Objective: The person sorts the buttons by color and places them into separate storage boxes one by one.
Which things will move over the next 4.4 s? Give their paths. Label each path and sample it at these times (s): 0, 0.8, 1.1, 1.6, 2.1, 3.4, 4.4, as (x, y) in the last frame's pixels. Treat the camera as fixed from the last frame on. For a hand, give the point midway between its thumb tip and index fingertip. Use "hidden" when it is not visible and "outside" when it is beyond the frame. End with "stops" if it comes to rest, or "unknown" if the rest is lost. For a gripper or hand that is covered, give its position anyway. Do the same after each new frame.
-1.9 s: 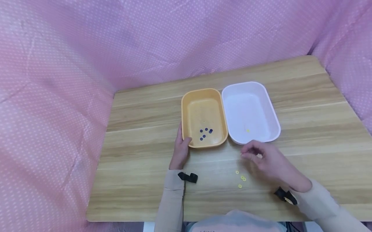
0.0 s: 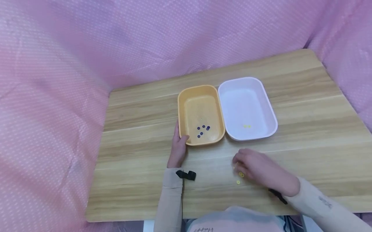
right hand: (235, 165) (238, 170) (239, 170) (237, 170) (245, 168) (249, 119) unknown

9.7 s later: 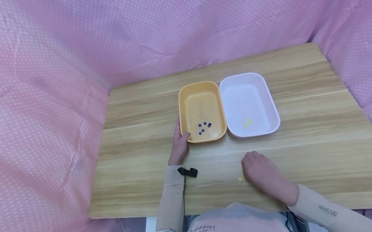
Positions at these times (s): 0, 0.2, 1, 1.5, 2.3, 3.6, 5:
small yellow button: hidden (242, 157) (260, 119) (256, 122) (251, 125) stops
right hand: (248, 166) (245, 159) (260, 121) (255, 125) (241, 178) (245, 179) unknown

